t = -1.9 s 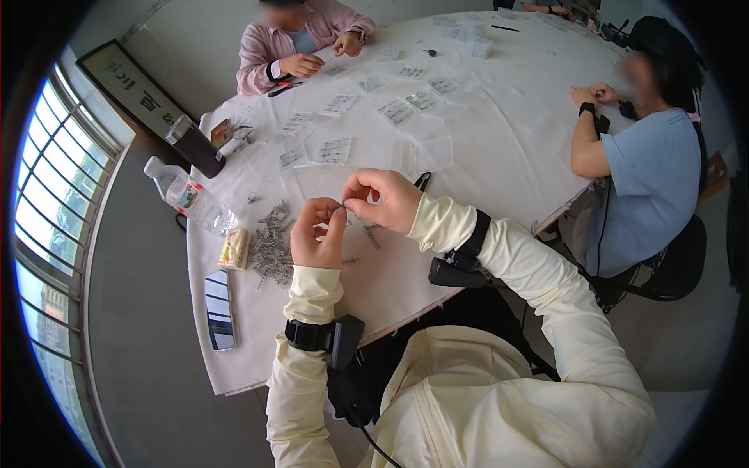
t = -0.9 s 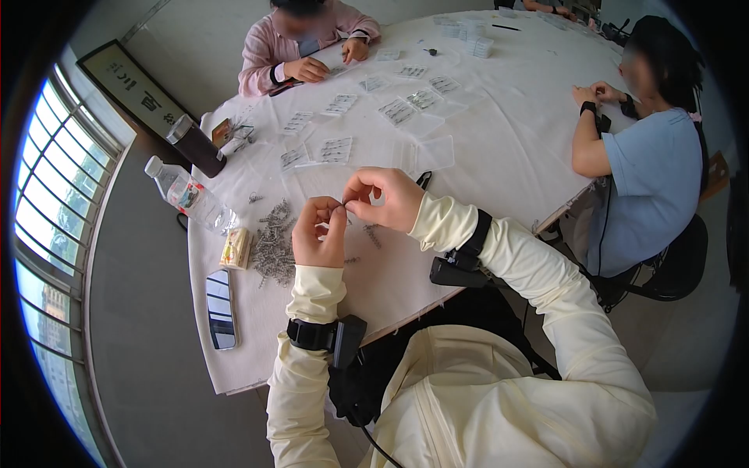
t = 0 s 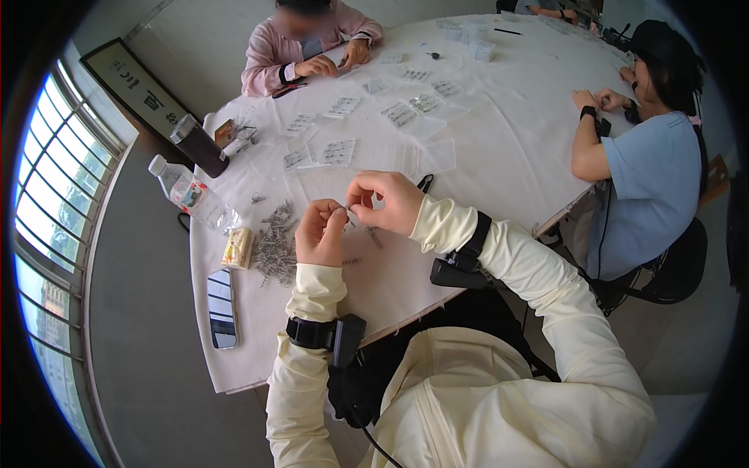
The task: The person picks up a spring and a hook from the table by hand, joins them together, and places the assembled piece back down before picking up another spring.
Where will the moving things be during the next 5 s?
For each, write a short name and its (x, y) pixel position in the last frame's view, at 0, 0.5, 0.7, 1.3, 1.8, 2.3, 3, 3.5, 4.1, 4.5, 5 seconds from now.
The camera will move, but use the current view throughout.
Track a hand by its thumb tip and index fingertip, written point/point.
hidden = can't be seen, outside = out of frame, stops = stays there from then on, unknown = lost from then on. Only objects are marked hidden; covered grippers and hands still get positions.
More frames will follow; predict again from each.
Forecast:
right hand: (356, 211)/(356, 203) (355, 210)/(356, 204) (355, 211)/(357, 204) (353, 210)/(352, 204) (357, 208)/(352, 210) (353, 224)/(349, 212) (349, 226)/(346, 221) (352, 230)/(345, 224) (350, 209)/(344, 222) (353, 201)/(350, 211) (352, 208)/(353, 231)

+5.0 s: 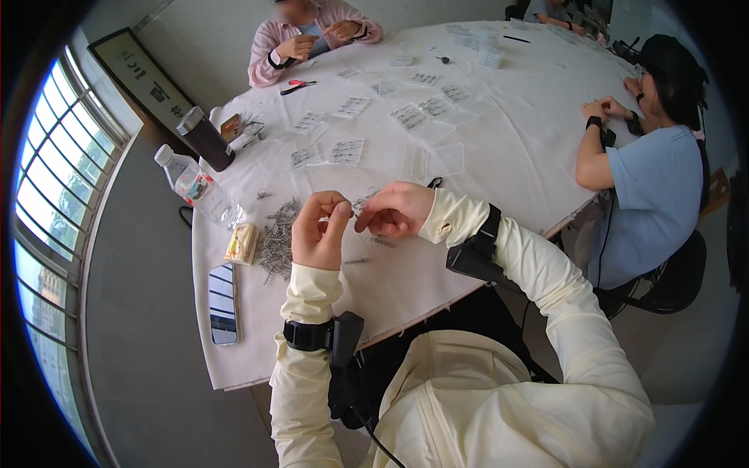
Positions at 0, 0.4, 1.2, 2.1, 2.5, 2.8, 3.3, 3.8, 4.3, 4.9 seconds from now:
right hand: (362, 207)/(361, 230) (363, 204)/(362, 223) (361, 201)/(362, 206) (359, 205)/(359, 214) (358, 205)/(357, 212) (358, 204)/(358, 216) (362, 206)/(357, 221) (364, 208)/(360, 220) stops

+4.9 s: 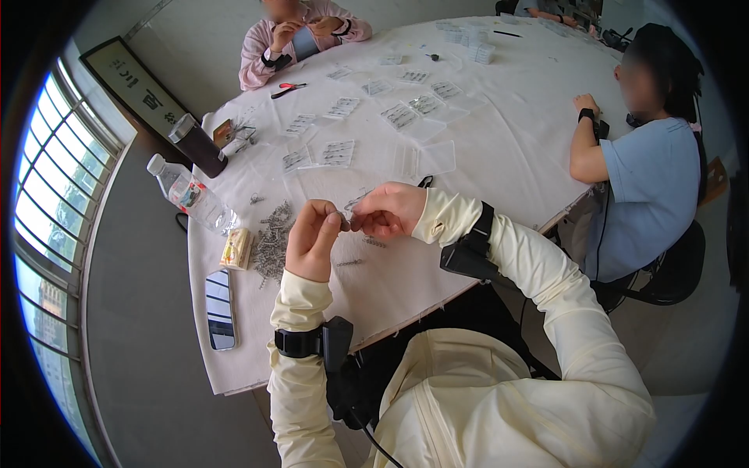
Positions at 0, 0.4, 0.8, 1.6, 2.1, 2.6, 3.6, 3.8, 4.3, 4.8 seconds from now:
small metal hook: (343, 218) (345, 218) (336, 214) (339, 214) (340, 210) (341, 208) (339, 202) (340, 202) (339, 205) (342, 209)
right hand: (354, 209)/(355, 225) (355, 214)/(357, 225) (350, 203)/(347, 207) (348, 208)/(349, 207) (351, 203)/(358, 203) (356, 206)/(365, 209) (356, 203)/(363, 205) stops

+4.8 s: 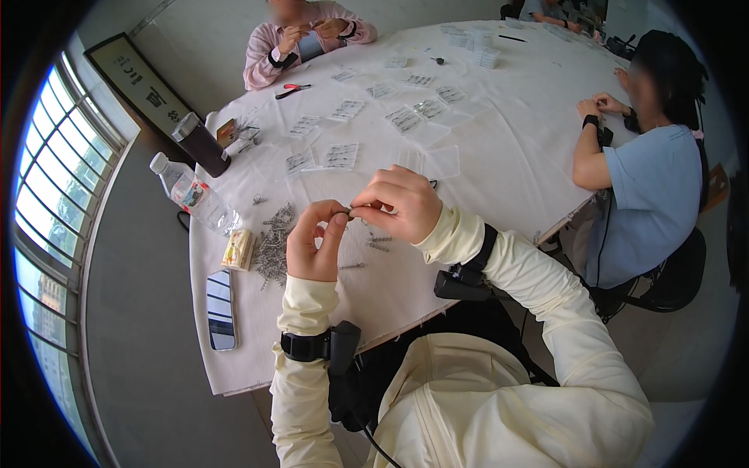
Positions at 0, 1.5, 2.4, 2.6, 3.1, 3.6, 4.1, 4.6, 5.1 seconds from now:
right hand: (359, 213)/(364, 207) (353, 225)/(349, 219) (360, 219)/(358, 230) (358, 213)/(356, 233) (358, 212)/(361, 227) (364, 211)/(365, 219) (354, 219)/(357, 216) (356, 212)/(363, 213) (359, 211)/(366, 208)

